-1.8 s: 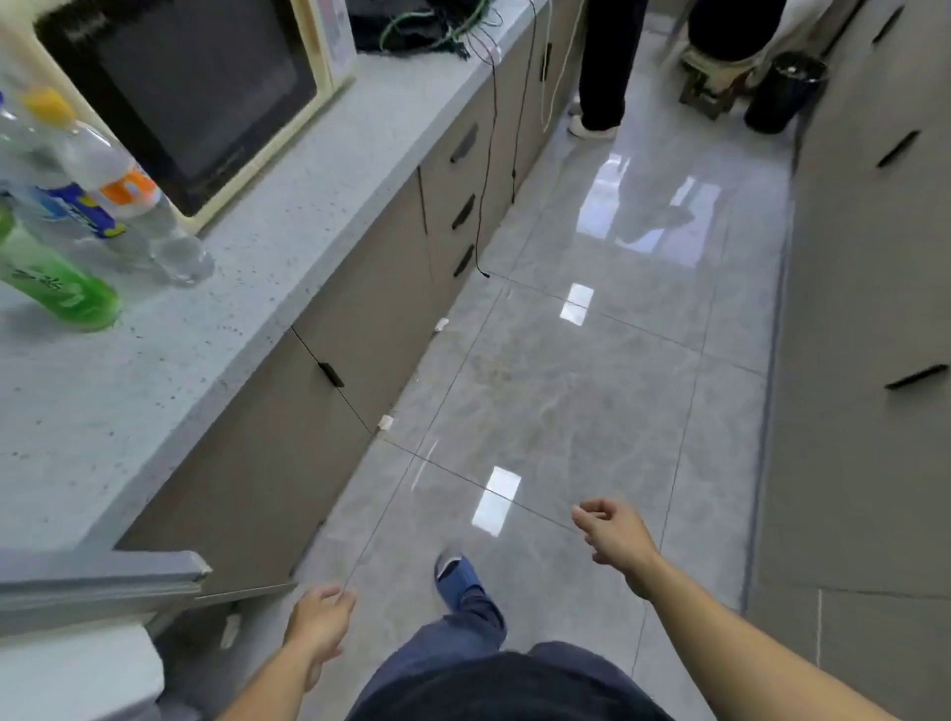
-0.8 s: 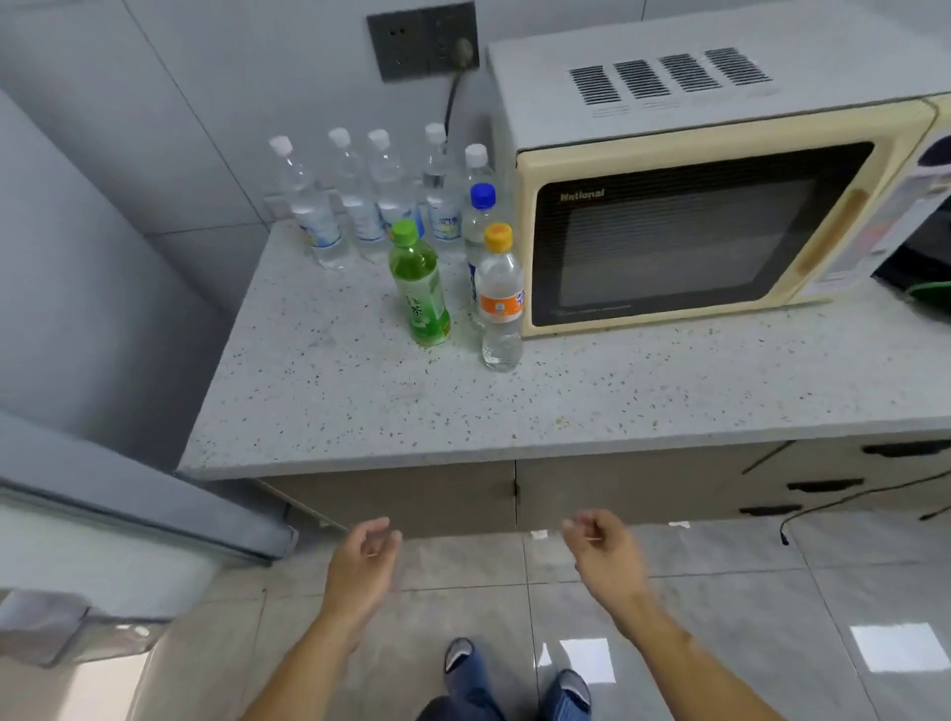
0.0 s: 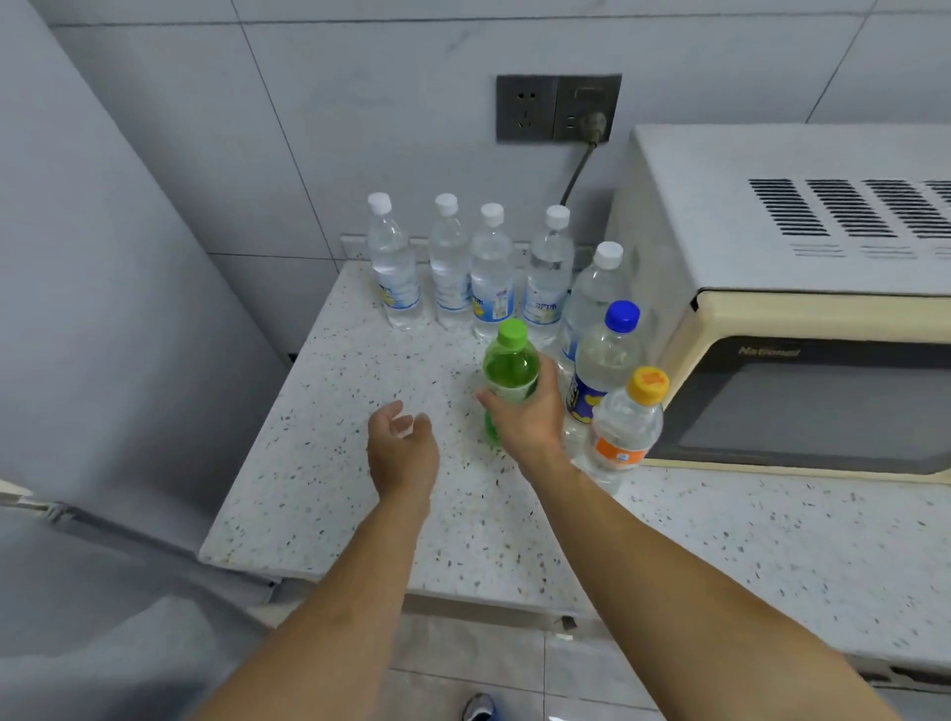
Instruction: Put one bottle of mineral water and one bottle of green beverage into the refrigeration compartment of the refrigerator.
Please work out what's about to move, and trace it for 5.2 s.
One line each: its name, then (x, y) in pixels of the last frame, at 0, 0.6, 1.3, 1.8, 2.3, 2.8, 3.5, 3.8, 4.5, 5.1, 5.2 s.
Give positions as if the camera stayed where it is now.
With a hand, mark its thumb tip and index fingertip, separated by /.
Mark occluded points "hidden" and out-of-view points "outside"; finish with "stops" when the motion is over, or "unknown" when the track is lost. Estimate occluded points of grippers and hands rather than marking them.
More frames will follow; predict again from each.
green tea bottle: (510, 381) (513, 366) (511, 375) (503, 417) (510, 454) (582, 603) outside outside outside outside outside
water bottle with blue label: (492, 277) (494, 275) (432, 368) (419, 398) (405, 445) (457, 656) outside outside outside outside outside
left hand: (416, 413)/(400, 399) (501, 240)/(493, 200) (435, 314)/(426, 285) (448, 416)/(406, 385) (430, 463)/(409, 453) (428, 681)/(476, 643) outside unknown
right hand: (476, 391)/(521, 352) (486, 375)/(522, 339) (484, 389)/(521, 353) (474, 432)/(510, 390) (483, 474)/(519, 429) (571, 570)/(561, 551) outside outside outside outside outside

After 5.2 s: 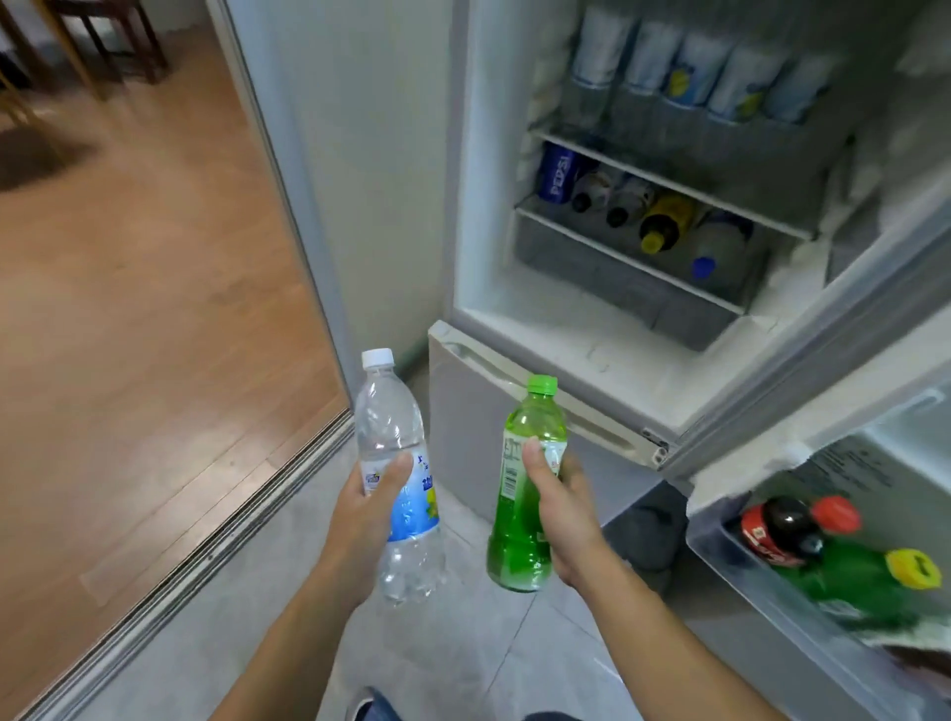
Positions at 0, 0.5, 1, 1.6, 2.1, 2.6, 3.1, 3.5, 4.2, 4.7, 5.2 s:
green tea bottle: (528, 486) (636, 299) (788, 111) (833, 104) (840, 102) (845, 97) (845, 97) (845, 97) (845, 97) (845, 97) hidden
water bottle with blue label: (397, 479) (527, 284) (617, 118) (645, 86) (670, 79) (701, 75) (769, 99) (791, 90) (785, 98) (785, 98) hidden
left hand: (411, 456)/(415, 451) (548, 274)/(542, 280) (641, 110)/(630, 120) (669, 77)/(654, 73) (694, 75)/(683, 64) (725, 76)/(721, 50) (747, 68)/(738, 45) (631, 142)/(638, 136) (553, 197)/(563, 198) (566, 330)/(573, 332) (503, 594)/(502, 599)
right hand: (524, 445)/(519, 438) (637, 274)/(648, 274) (797, 67)/(827, 88) (824, 71)/(886, 81) (804, 112)/(841, 120) (729, 136)/(744, 111) (726, 125)/(771, 103) (744, 121)/(804, 105) (685, 185)/(709, 176) (677, 376)/(686, 371) outside

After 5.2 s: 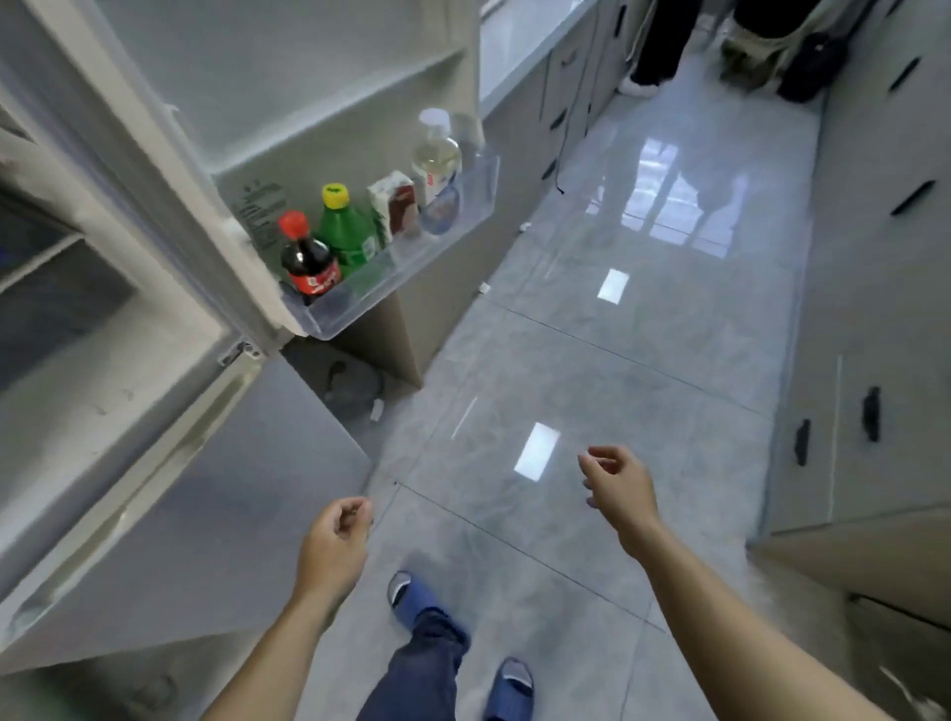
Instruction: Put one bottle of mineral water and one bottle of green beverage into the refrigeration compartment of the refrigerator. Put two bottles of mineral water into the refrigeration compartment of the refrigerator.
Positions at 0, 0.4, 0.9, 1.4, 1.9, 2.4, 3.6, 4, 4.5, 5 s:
water bottle with white lemon label: hidden hidden hidden hidden hidden (220, 61) (220, 61) (220, 61) (236, 64) (308, 78)
water bottle with white lemon label: hidden hidden hidden hidden hidden (252, 44) (252, 44) (252, 44) (260, 51) (322, 52)
left hand: (367, 510)/(371, 511) (393, 564)/(389, 579) (499, 401)/(497, 409) (541, 341)/(538, 352) (529, 286)/(529, 298) (530, 195)/(531, 201) (315, 2)/(304, 1) outside outside outside
right hand: (580, 455)/(584, 453) (676, 561)/(679, 569) (711, 574)/(715, 589) (762, 362)/(763, 374) (693, 230)/(695, 240) (664, 200)/(670, 205) outside outside outside outside

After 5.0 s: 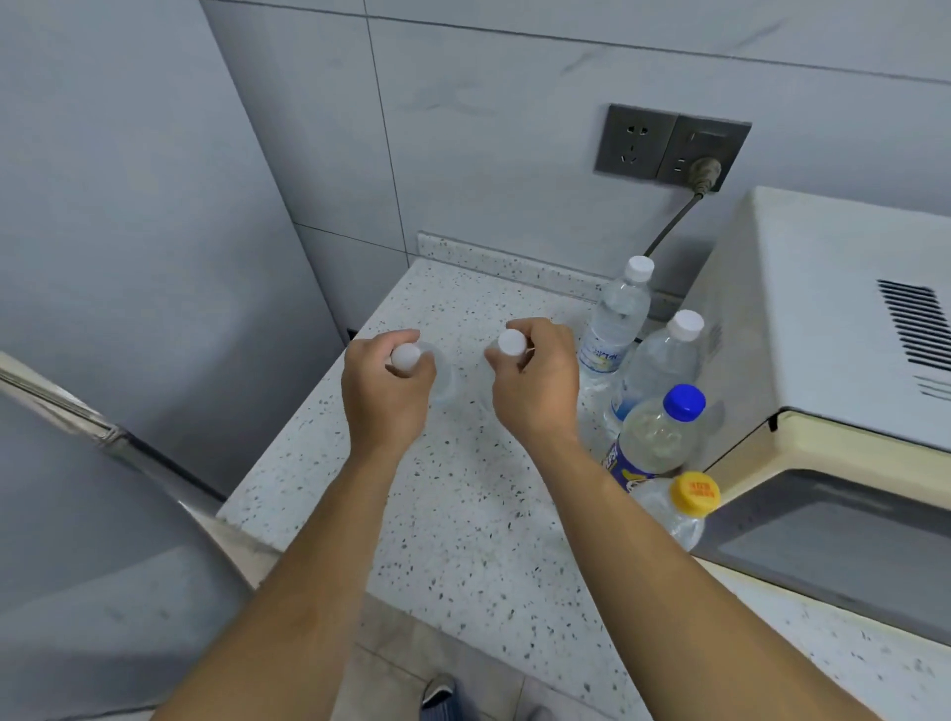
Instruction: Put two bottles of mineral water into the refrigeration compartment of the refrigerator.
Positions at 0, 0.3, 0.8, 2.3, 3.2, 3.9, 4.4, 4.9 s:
water bottle with white lemon label: (425, 375) (426, 425) (429, 425) outside outside outside outside outside
water bottle with white lemon label: (510, 372) (503, 421) (516, 421) outside outside outside outside outside
left hand: (425, 352)/(418, 330) (433, 380)/(421, 355) (450, 454)/(413, 411) outside outside outside outside outside
right hand: (496, 348)/(508, 332) (492, 376)/(511, 357) (471, 450)/(512, 408) outside outside outside outside outside

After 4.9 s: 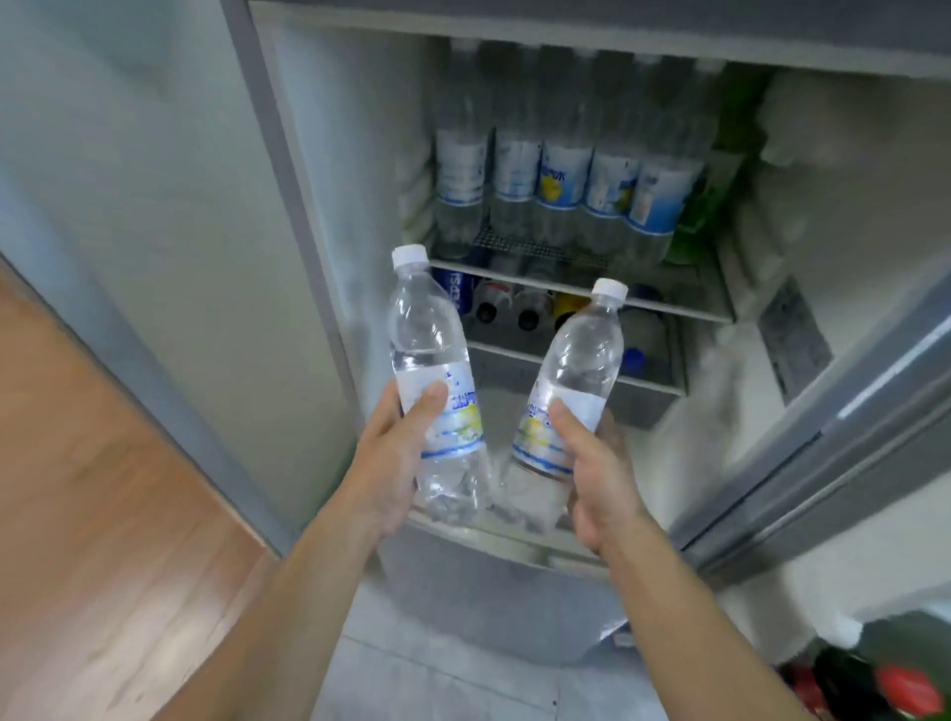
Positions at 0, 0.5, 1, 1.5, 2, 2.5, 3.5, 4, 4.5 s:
water bottle with white lemon label: (437, 387) (473, 174) (454, 165) (450, 169) (447, 168) (447, 168) hidden hidden hidden
water bottle with white lemon label: (565, 406) (579, 192) (512, 170) (510, 173) (507, 171) (507, 171) hidden hidden hidden
left hand: (445, 388)/(445, 377) (498, 180)/(462, 149) (474, 184)/(455, 147) (456, 216)/(430, 167) (440, 268)/(423, 218) (452, 364)/(446, 332) outside outside outside
right hand: (542, 406)/(550, 393) (556, 182)/(590, 167) (487, 165)/(522, 150) (493, 191)/(531, 163) (490, 217)/(547, 196) (533, 299)/(540, 288) outside outside outside

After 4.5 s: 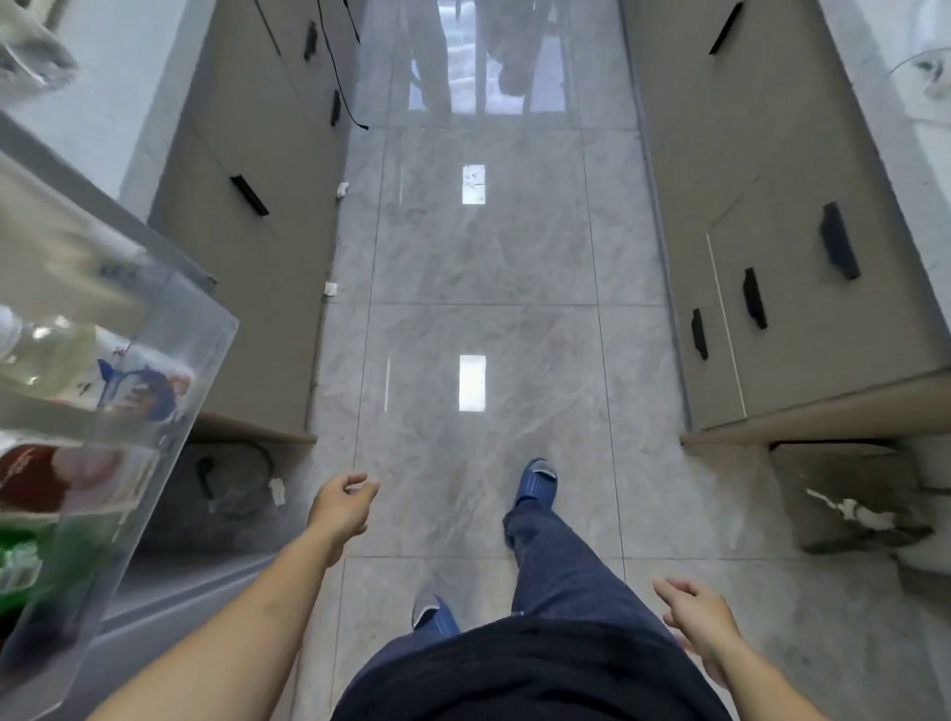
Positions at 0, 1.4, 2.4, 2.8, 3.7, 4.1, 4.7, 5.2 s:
water bottle with blue label: hidden outside outside outside outside outside outside (16, 182)
left hand: (373, 482)/(366, 480) (317, 226)/(317, 228) outside outside outside outside outside outside
right hand: (657, 587)/(661, 591) (484, 142)/(492, 147) outside outside outside outside outside outside

